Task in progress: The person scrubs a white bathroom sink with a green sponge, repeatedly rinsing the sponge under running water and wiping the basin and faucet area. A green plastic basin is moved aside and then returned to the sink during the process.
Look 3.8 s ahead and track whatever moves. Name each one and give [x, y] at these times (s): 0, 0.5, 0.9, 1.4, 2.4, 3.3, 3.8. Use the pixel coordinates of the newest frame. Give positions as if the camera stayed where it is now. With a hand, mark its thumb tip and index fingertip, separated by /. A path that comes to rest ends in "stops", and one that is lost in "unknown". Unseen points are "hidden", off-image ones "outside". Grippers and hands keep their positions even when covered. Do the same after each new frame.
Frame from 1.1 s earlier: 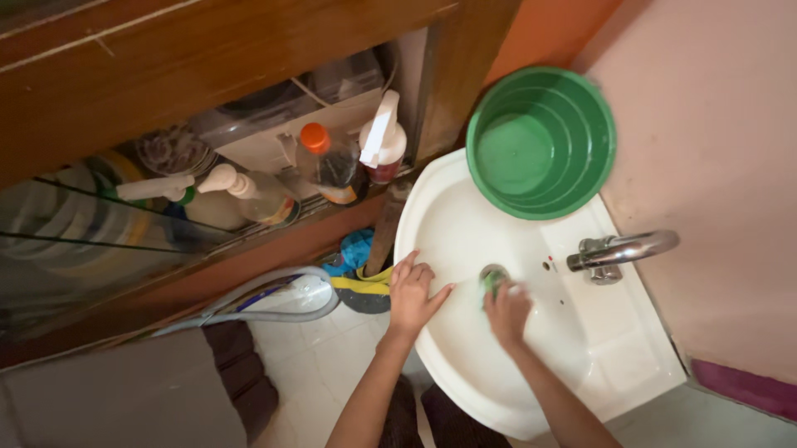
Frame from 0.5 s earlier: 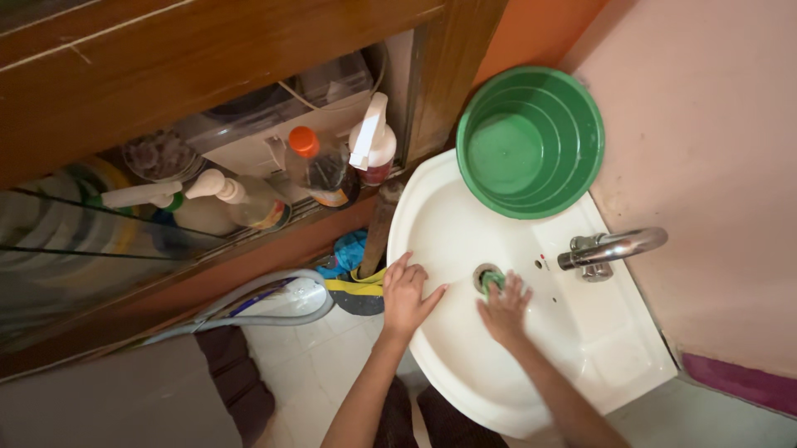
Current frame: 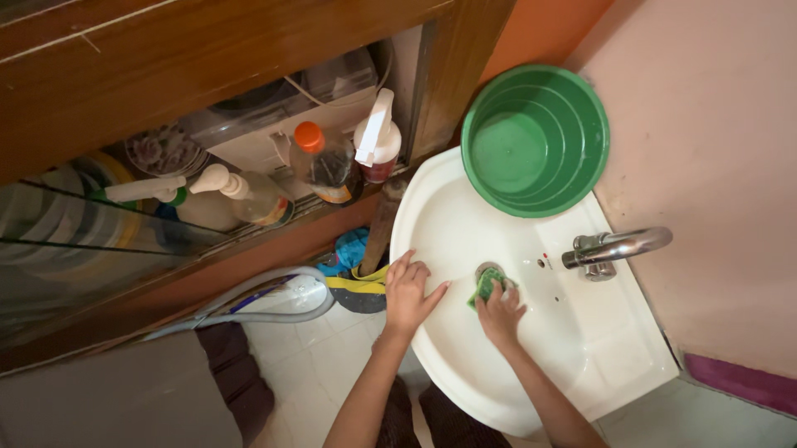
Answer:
green sponge: [488, 286] [459, 326] [442, 277] [473, 268] [460, 317] [440, 290] [433, 319]
left hand: [446, 283]/[428, 275] [448, 281]/[429, 272] [445, 285]/[426, 269] [448, 284]/[428, 270] [448, 284]/[427, 272] [459, 295]/[426, 253] [455, 288]/[422, 248]
right hand: [468, 304]/[483, 284] [451, 346]/[453, 319] [424, 305]/[434, 272] [467, 290]/[482, 269] [464, 340]/[452, 314] [450, 334]/[428, 309] [433, 313]/[424, 292]

